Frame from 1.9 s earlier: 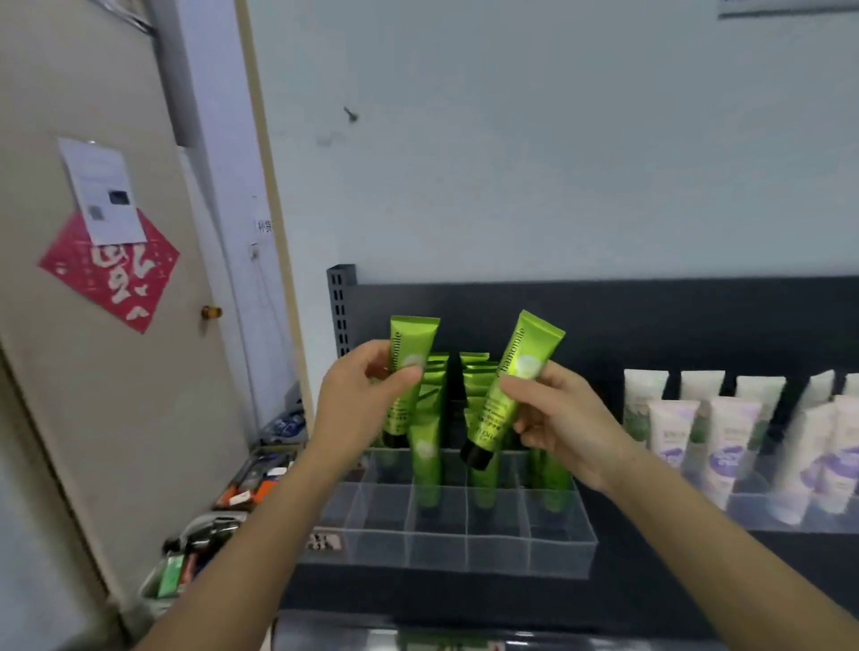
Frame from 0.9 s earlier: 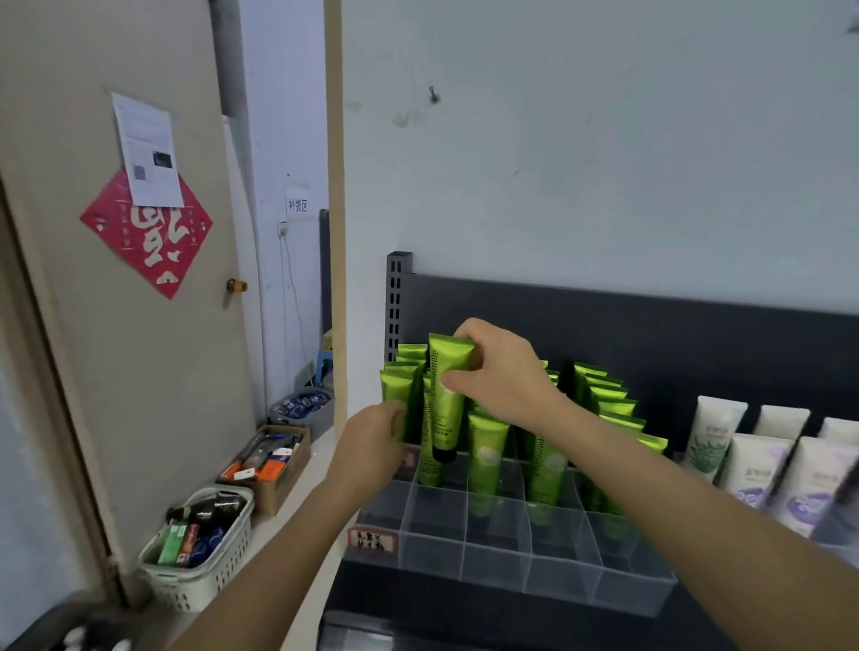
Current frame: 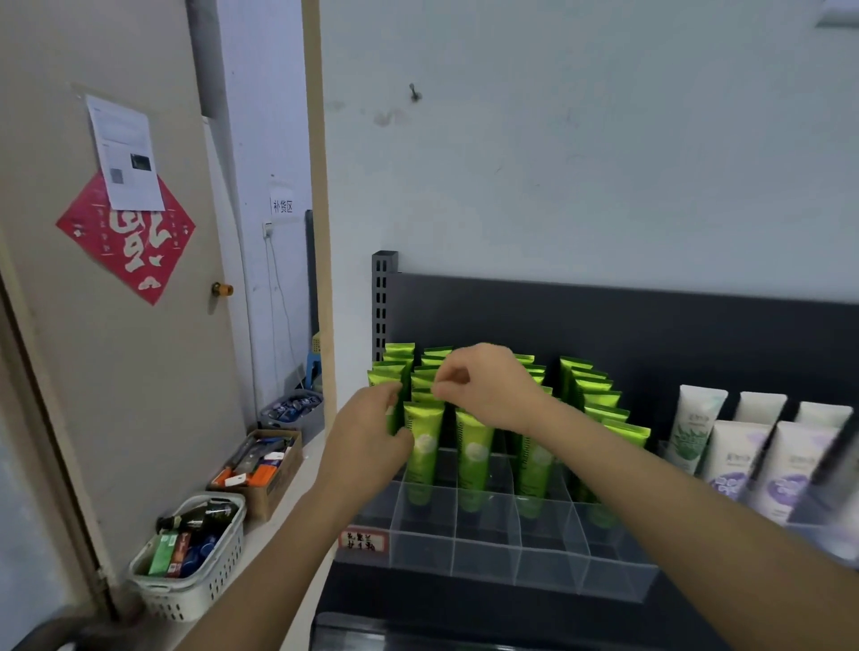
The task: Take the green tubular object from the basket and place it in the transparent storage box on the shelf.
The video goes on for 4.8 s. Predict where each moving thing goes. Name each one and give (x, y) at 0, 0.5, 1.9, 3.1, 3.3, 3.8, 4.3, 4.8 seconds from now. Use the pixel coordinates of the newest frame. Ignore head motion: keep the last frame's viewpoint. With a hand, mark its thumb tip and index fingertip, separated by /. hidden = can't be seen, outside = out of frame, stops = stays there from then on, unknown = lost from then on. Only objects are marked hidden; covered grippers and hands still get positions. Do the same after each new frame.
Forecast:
green tube with black cap: hidden hidden outside outside outside outside outside (702, 473)
green tube with black cap: hidden hidden hidden outside outside outside outside (783, 498)
left hand: (406, 428)/(404, 378) (736, 470)/(738, 435) outside outside outside outside outside (728, 463)/(720, 458)
right hand: (432, 384)/(433, 388) (748, 410)/(736, 408) outside outside outside outside outside (746, 508)/(736, 500)

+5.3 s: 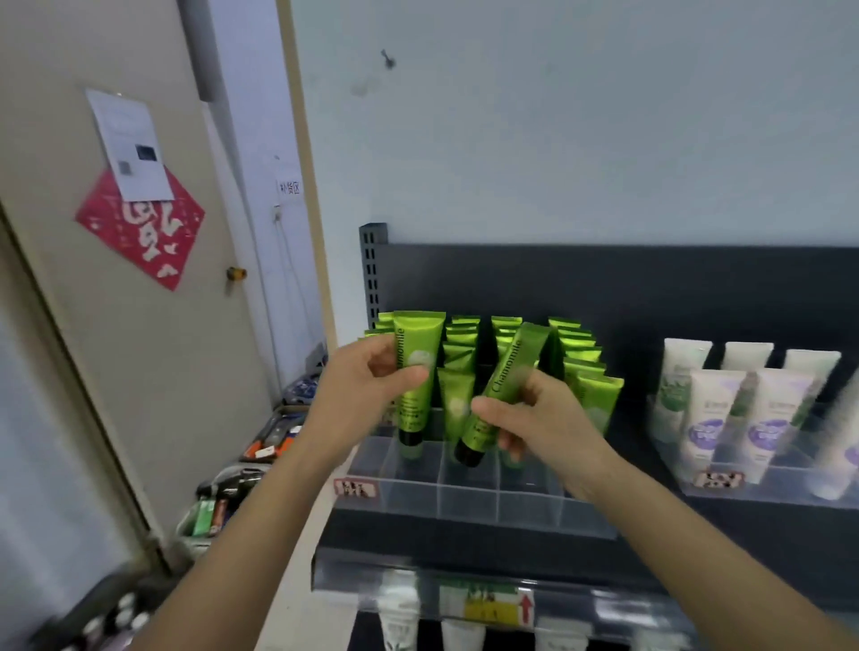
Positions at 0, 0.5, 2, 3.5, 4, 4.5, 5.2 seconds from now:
green tube with black cap: (416, 376) (373, 393) (363, 374) hidden hidden hidden hidden
green tube with black cap: (501, 393) (432, 403) (362, 427) hidden hidden hidden hidden
left hand: (428, 372)/(431, 355) (381, 395)/(376, 390) (358, 390)/(364, 376) outside outside outside outside
right hand: (467, 402)/(485, 401) (412, 407)/(422, 403) (352, 442)/(365, 426) outside outside outside outside

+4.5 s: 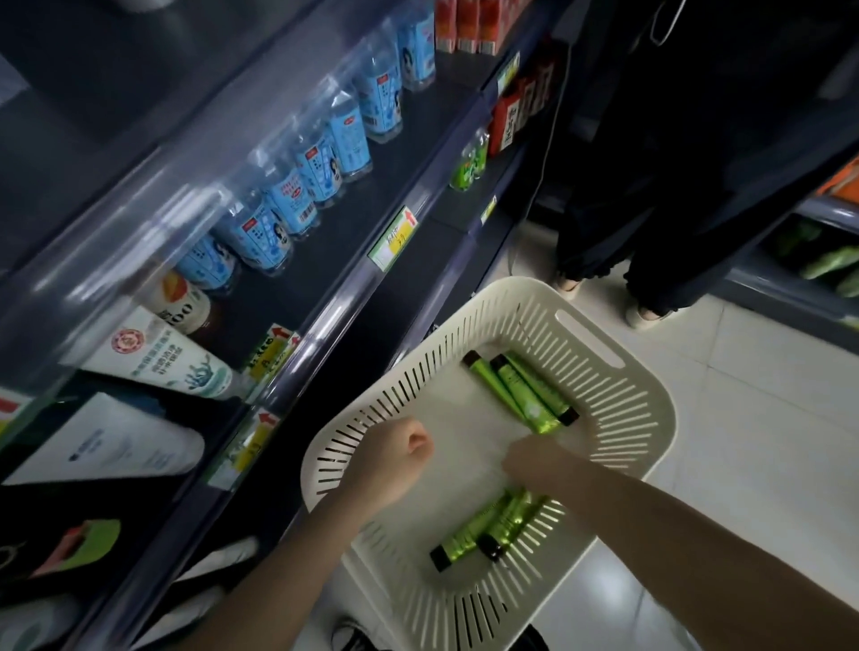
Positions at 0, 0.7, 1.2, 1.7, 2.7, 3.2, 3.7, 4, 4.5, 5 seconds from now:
green tube with black cap: (511, 521) (477, 528) (471, 492) (381, 410) hidden hidden hidden hidden hidden hidden
green tube with black cap: (467, 534) (525, 431) (515, 420) (421, 394) hidden hidden hidden hidden hidden hidden
left hand: (429, 438)/(430, 439) (496, 517)/(481, 504) (480, 473)/(472, 471) (392, 359)/(368, 378) unknown
right hand: (522, 471)/(522, 470) (526, 413)/(532, 407) (522, 400)/(526, 397) (413, 310)/(428, 327) unknown

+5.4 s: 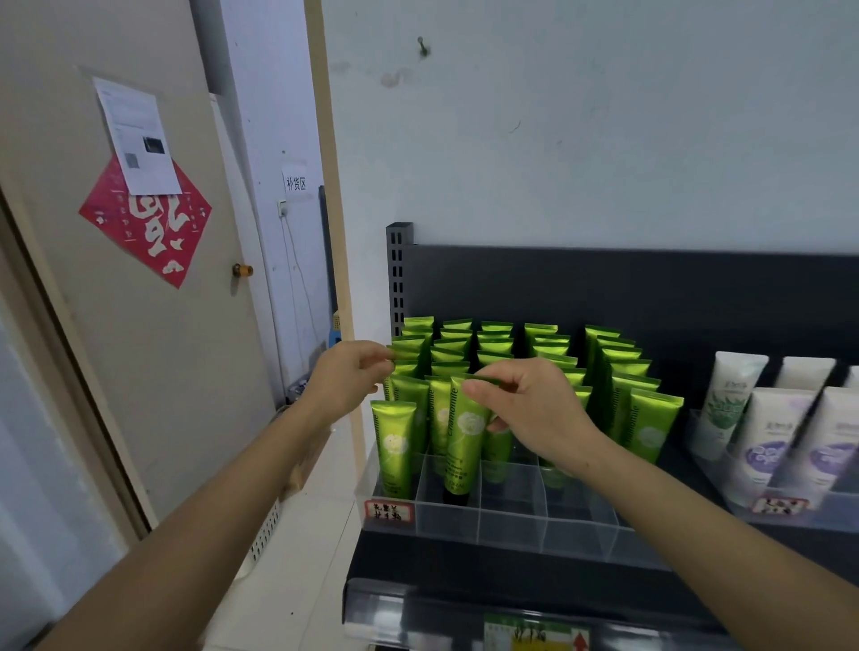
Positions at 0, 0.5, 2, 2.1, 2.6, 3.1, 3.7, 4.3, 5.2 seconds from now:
green tube with black cap: (466, 436) (444, 449) hidden hidden hidden hidden hidden hidden hidden
left hand: (387, 360)/(393, 352) (385, 333)/(393, 332) outside outside outside outside outside outside outside
right hand: (467, 380)/(458, 388) (440, 401)/(443, 417) outside outside outside outside outside outside outside

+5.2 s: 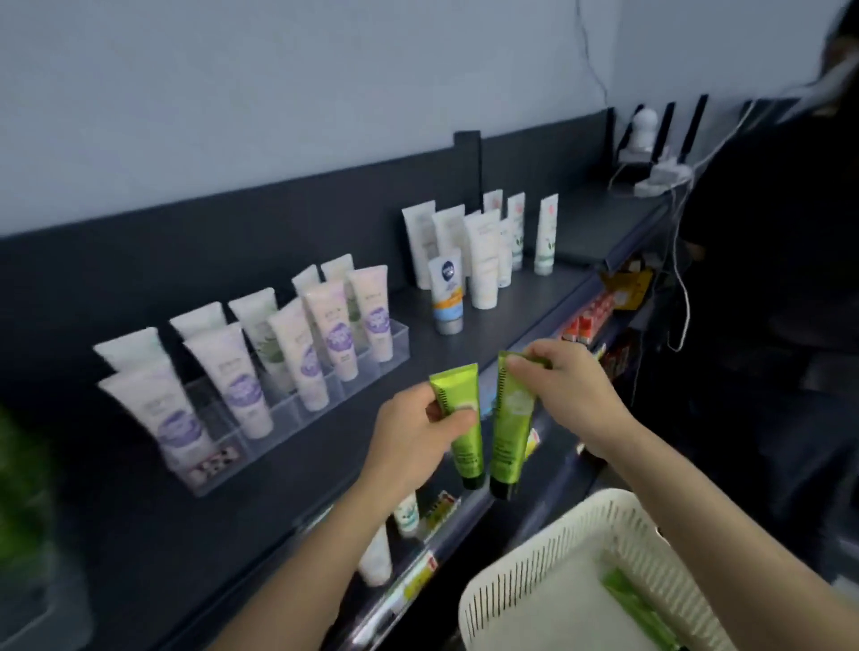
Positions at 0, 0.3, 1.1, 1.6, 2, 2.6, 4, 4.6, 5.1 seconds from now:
green tube with black cap: (462, 424) (284, 412) outside outside outside outside stops
green tube with black cap: (511, 424) (336, 410) outside outside outside outside stops
green tube with black cap: (640, 609) hidden hidden hidden hidden hidden (619, 625) (550, 516) (350, 441)
left hand: (476, 413)/(463, 415) (292, 396)/(286, 393) outside outside outside (249, 502)/(237, 457) (503, 565)/(498, 544) (483, 523)/(477, 499) (248, 528)/(244, 484)
right hand: (504, 357)/(524, 384) (320, 336)/(323, 356) outside outside outside (271, 436)/(260, 437) (624, 634)/(628, 627) (540, 532)/(547, 524) (323, 462)/(330, 432)

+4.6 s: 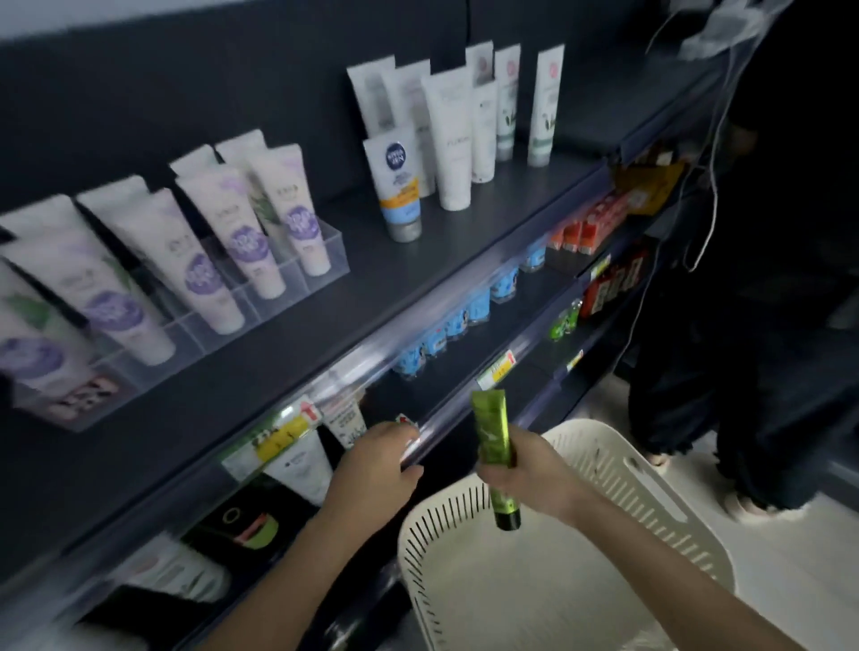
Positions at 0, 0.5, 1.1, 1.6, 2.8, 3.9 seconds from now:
green tube with black cap: (497, 456) (197, 386) outside outside outside outside
left hand: (420, 460)/(418, 433) (83, 484)/(70, 435) outside outside outside outside
right hand: (483, 471)/(494, 463) (142, 418)/(167, 376) outside outside outside outside

